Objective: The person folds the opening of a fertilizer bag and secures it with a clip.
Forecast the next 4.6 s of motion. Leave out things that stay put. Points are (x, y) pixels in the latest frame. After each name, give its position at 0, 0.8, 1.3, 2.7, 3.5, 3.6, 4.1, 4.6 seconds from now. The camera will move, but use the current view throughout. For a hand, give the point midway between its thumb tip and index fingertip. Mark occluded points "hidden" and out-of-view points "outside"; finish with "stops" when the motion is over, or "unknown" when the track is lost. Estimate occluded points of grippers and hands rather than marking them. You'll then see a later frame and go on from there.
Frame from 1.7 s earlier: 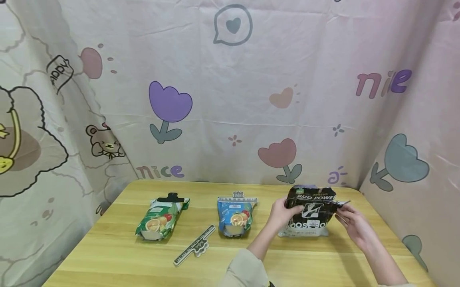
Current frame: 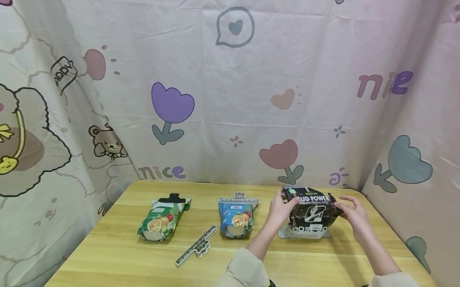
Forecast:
black and white fertilizer bag: (310, 215) (309, 220) (308, 220) (308, 225) stops
left hand: (289, 194) (300, 202) (299, 209) (296, 216) (295, 215) (294, 215) stops
right hand: (334, 202) (319, 209) (318, 212) (310, 219) (309, 217) (309, 217) (310, 218) (319, 214)

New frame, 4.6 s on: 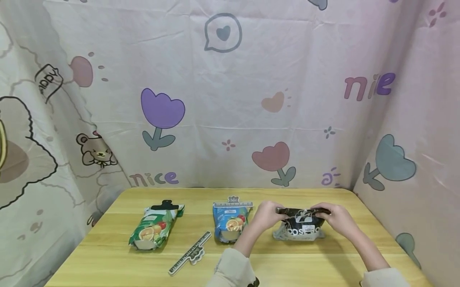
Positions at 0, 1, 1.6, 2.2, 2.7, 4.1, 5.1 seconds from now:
left hand: (284, 216) (281, 214) (284, 207) (287, 210) (292, 210) (286, 212) (278, 210)
right hand: (312, 214) (320, 212) (309, 208) (305, 211) (297, 211) (316, 210) (319, 211)

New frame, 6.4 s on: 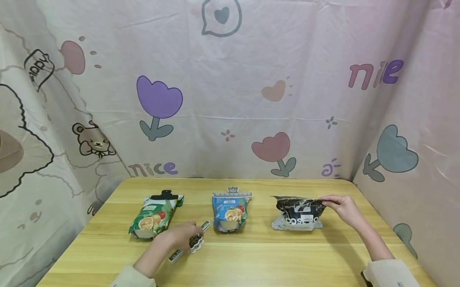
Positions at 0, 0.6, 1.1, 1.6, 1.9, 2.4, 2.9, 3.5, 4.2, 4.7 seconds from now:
piano-key patterned clip: (193, 242) (195, 251) (195, 252) (205, 242) (211, 238) (223, 221) (237, 216) (259, 201) (280, 190) (291, 184)
left hand: (189, 250) (189, 242) (190, 244) (194, 242) (200, 237) (211, 224) (226, 220) (250, 203) (268, 192) (281, 186)

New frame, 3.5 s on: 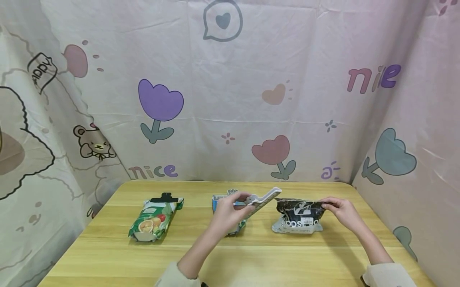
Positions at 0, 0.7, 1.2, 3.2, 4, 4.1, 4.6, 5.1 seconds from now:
piano-key patterned clip: (259, 203) (280, 192) (291, 185) (319, 202) (306, 205) (305, 204) (306, 201) (304, 201)
left hand: (250, 205) (269, 194) (282, 188) (311, 205) (314, 207) (311, 209) (279, 204) (278, 204)
right hand: (318, 205) (318, 205) (319, 205) (325, 204) (325, 206) (324, 207) (317, 206) (305, 198)

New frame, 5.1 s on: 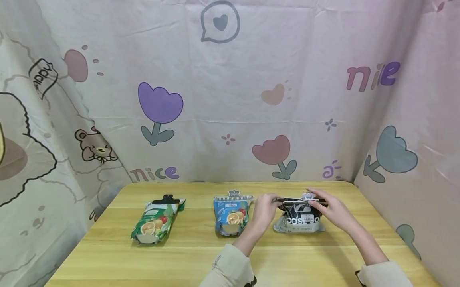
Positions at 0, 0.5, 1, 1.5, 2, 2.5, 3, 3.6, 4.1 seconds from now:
piano-key patterned clip: (305, 200) (307, 201) (306, 199) (304, 196) (301, 192) (303, 192) (301, 192) (300, 193) hidden
left hand: (279, 204) (280, 202) (277, 200) (277, 213) (285, 224) (294, 230) stops
right hand: (306, 197) (310, 199) (317, 206) (314, 206) (315, 204) (322, 204) (317, 206) (316, 206) unknown

